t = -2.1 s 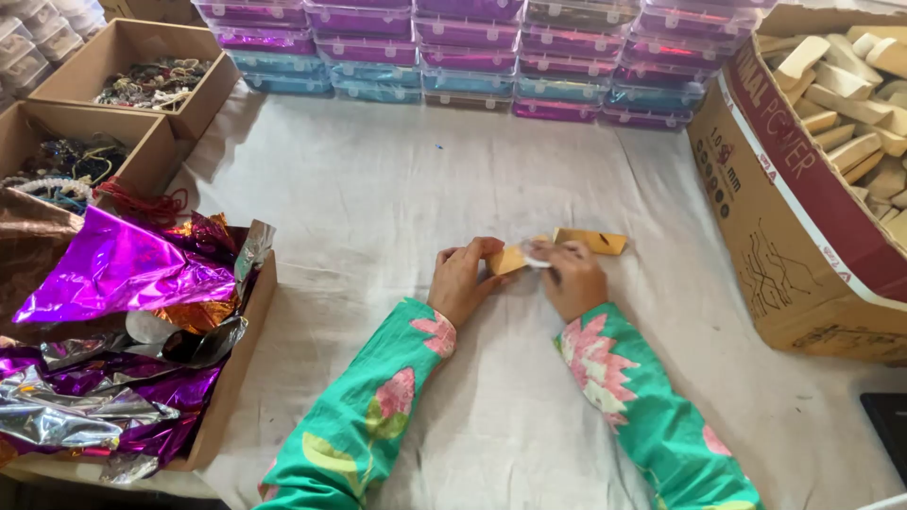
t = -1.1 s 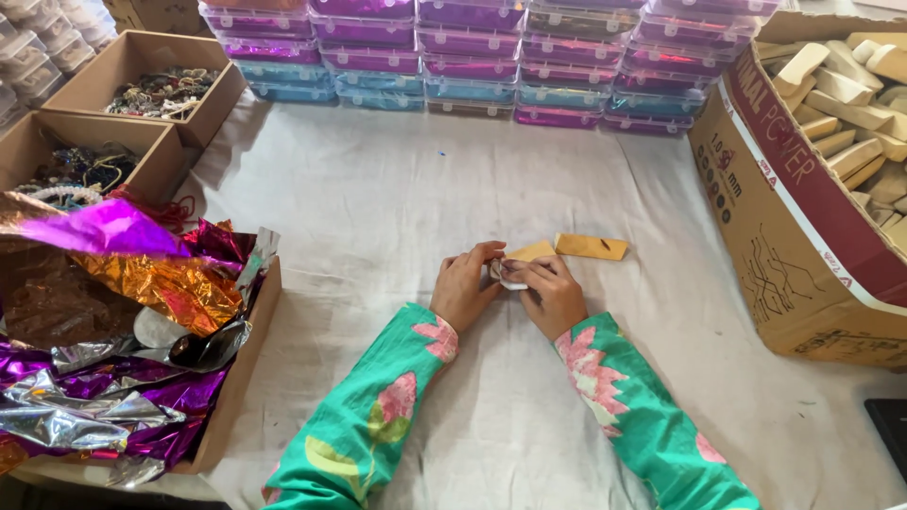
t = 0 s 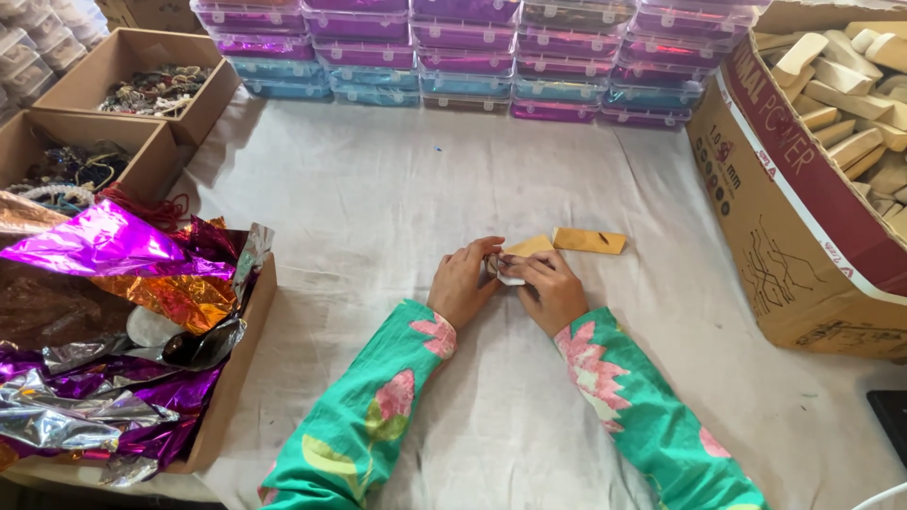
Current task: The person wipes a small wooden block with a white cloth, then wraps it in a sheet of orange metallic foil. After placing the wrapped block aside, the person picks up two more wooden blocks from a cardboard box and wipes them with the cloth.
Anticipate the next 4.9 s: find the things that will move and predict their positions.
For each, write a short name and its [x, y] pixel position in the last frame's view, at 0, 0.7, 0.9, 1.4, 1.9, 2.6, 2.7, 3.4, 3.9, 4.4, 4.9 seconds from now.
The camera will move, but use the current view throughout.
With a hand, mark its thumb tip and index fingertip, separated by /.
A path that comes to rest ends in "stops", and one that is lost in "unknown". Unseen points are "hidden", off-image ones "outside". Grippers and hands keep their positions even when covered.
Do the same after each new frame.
white cloth: [506, 272] [527, 263] [509, 267] [531, 256] [536, 253] [503, 268] [511, 263] [511, 265] [540, 247] [534, 259] [523, 260]
right hand: [524, 287]/[507, 268] [538, 275]/[523, 258] [528, 280]/[513, 263] [545, 270]/[529, 250] [549, 267]/[533, 246] [525, 281]/[508, 265] [531, 275]/[515, 260] [530, 279]/[511, 263] [552, 258]/[537, 237] [547, 272]/[530, 251] [540, 275]/[518, 251]

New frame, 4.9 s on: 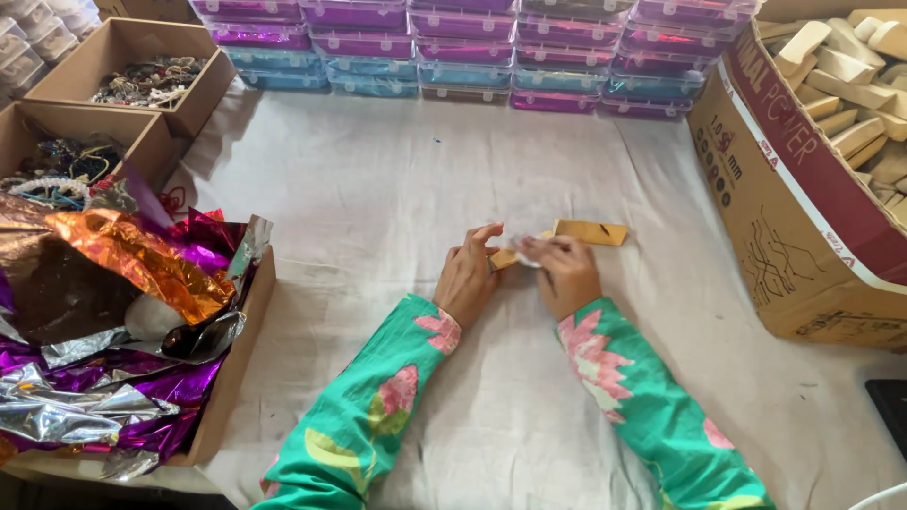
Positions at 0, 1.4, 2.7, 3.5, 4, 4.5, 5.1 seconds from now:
small wooden block: [512, 255] [510, 252] [528, 244] [515, 261] [514, 258] [513, 258] [520, 250]
white cloth: [526, 252] [537, 247] [500, 262] [533, 253] [529, 252] [530, 253] [680, 243]
right hand: [543, 268]/[520, 244] [553, 263]/[531, 236] [521, 279]/[500, 260] [548, 267]/[528, 244] [544, 268]/[528, 249] [545, 267]/[523, 245] [598, 236]/[619, 199]

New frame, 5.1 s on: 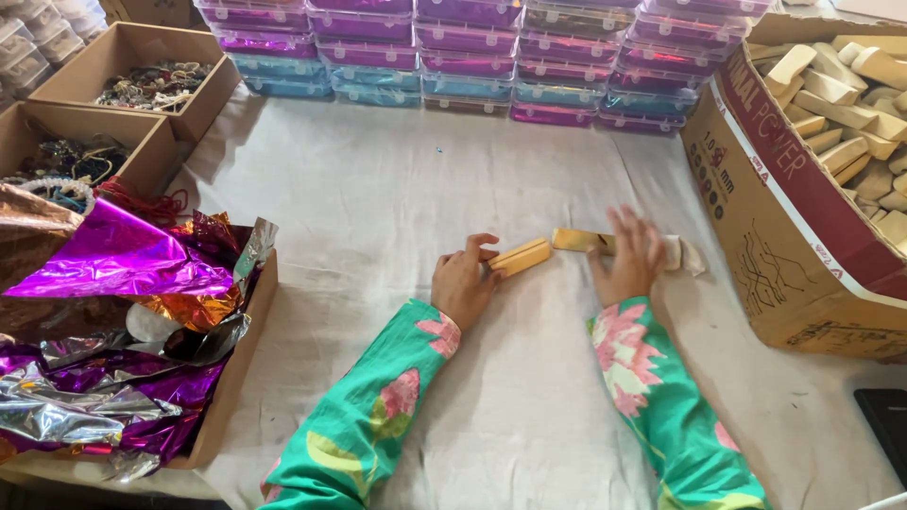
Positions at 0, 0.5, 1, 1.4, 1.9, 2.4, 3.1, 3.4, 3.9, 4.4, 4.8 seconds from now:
small wooden block: [520, 258] [512, 227] [534, 245] [528, 256] [535, 260] [529, 262] [535, 251] [527, 260] stops
small wooden block with dark mark: [584, 241] [556, 237] [518, 282] [533, 275] [544, 272] [528, 273] stops
left hand: [502, 273]/[491, 241] [494, 247]/[469, 226] [511, 268]/[510, 243] [510, 275]/[515, 255] [521, 290]/[524, 257] [505, 278]/[503, 244] [502, 264]/[503, 236] [494, 269]/[497, 239] [498, 272]/[498, 235] [498, 274]/[487, 224] [457, 240]/[439, 225]
right hand: [596, 246]/[617, 210] [557, 248]/[568, 231] [530, 268]/[544, 243] [560, 252]/[561, 257] [540, 275]/[552, 232] [536, 284]/[545, 254] [540, 273]/[550, 240] [539, 281]/[544, 250] [544, 279]/[548, 245] [545, 277]/[558, 227] [529, 221]/[532, 182]

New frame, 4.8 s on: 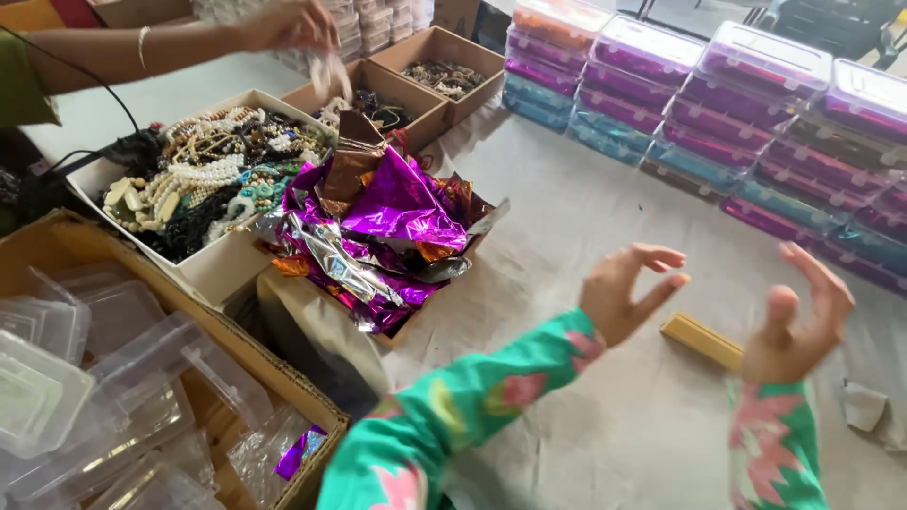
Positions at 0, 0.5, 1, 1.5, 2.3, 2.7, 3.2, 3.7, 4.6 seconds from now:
orange metallic foil sheet: [446, 234] [446, 234] [446, 234] [456, 187] [516, 171] [561, 148] [701, 189] [817, 256] [826, 244]
smooth grey oval stone: [406, 242] [406, 242] [406, 242] [420, 235] [432, 217] [433, 230] [440, 235] stops
left hand: [684, 282]/[671, 263] [400, 234]/[394, 230] [388, 236]/[380, 219] [419, 256]/[404, 213] [433, 239]/[417, 196] [425, 251]/[411, 216] [659, 271]/[695, 218] [736, 309]/[762, 268] [745, 275]/[751, 255]
right hand: [780, 290]/[785, 260] [421, 288]/[422, 269] [420, 287]/[426, 250] [447, 255]/[458, 231] [588, 188]/[571, 179] [627, 181]/[616, 172] [768, 239]/[790, 211] [868, 285]/[889, 262] outside

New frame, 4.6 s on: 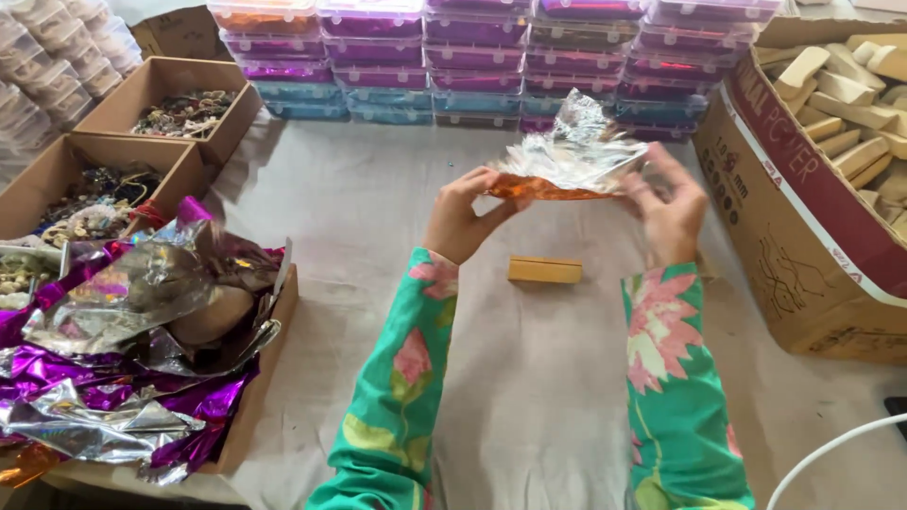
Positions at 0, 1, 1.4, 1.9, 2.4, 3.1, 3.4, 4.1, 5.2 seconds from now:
orange metallic foil sheet: [570, 159] [527, 202] [538, 193] [540, 201] [537, 213] [568, 189] [569, 188] [559, 184] [543, 212]
left hand: [521, 214]/[518, 194] [460, 165]/[461, 163] [456, 164]/[429, 179] [469, 174]/[465, 141] [493, 227]/[457, 146] [472, 202]/[409, 142] [483, 206]/[462, 172] [485, 218]/[478, 161] [469, 234]/[481, 194]
right hand: [638, 170]/[659, 142] [597, 181]/[586, 178] [614, 171]/[654, 156] [608, 192]/[629, 141] [597, 227]/[600, 174] [610, 212]/[645, 146] [608, 214]/[645, 141] [614, 219]/[650, 150] [630, 204]/[645, 185]

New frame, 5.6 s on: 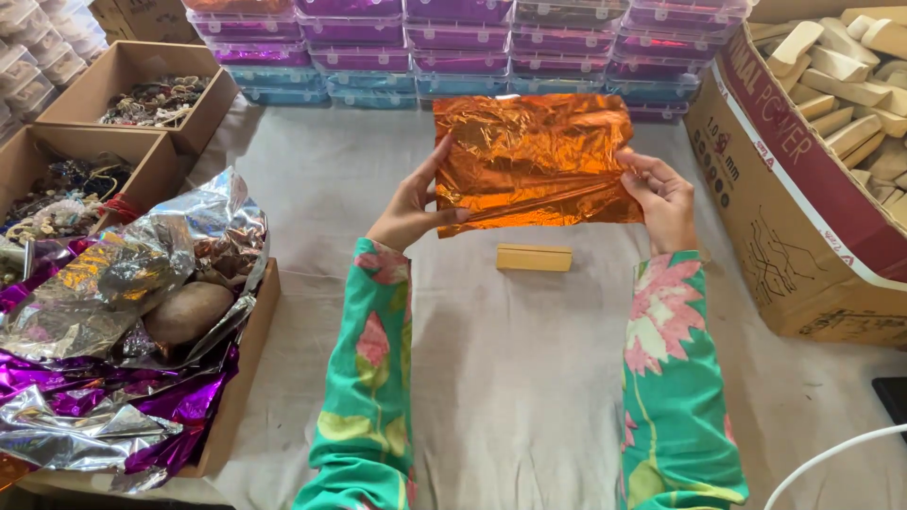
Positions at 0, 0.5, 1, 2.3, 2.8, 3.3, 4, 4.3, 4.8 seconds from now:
small wooden block: [533, 255] [533, 255] [533, 255] [552, 216] [530, 250] [536, 267] stops
small wooden block with dark mark: [533, 264] [533, 264] [533, 264] [550, 225] [529, 257] [537, 274] stops
orange metallic foil sheet: [534, 162] [537, 165] [477, 144] [530, 201] [530, 215] [532, 233] stops
left hand: [469, 218]/[453, 135] [464, 215]/[442, 132] [433, 142]/[429, 97] [568, 306]/[550, 271] [511, 280]/[509, 267] [517, 286]/[511, 244] [519, 282]/[513, 254] stops
right hand: [624, 177]/[620, 162] [628, 175]/[623, 152] [571, 229]/[575, 187] [557, 243]/[567, 210] [535, 270]/[538, 244] [534, 258]/[535, 227] outside outside outside

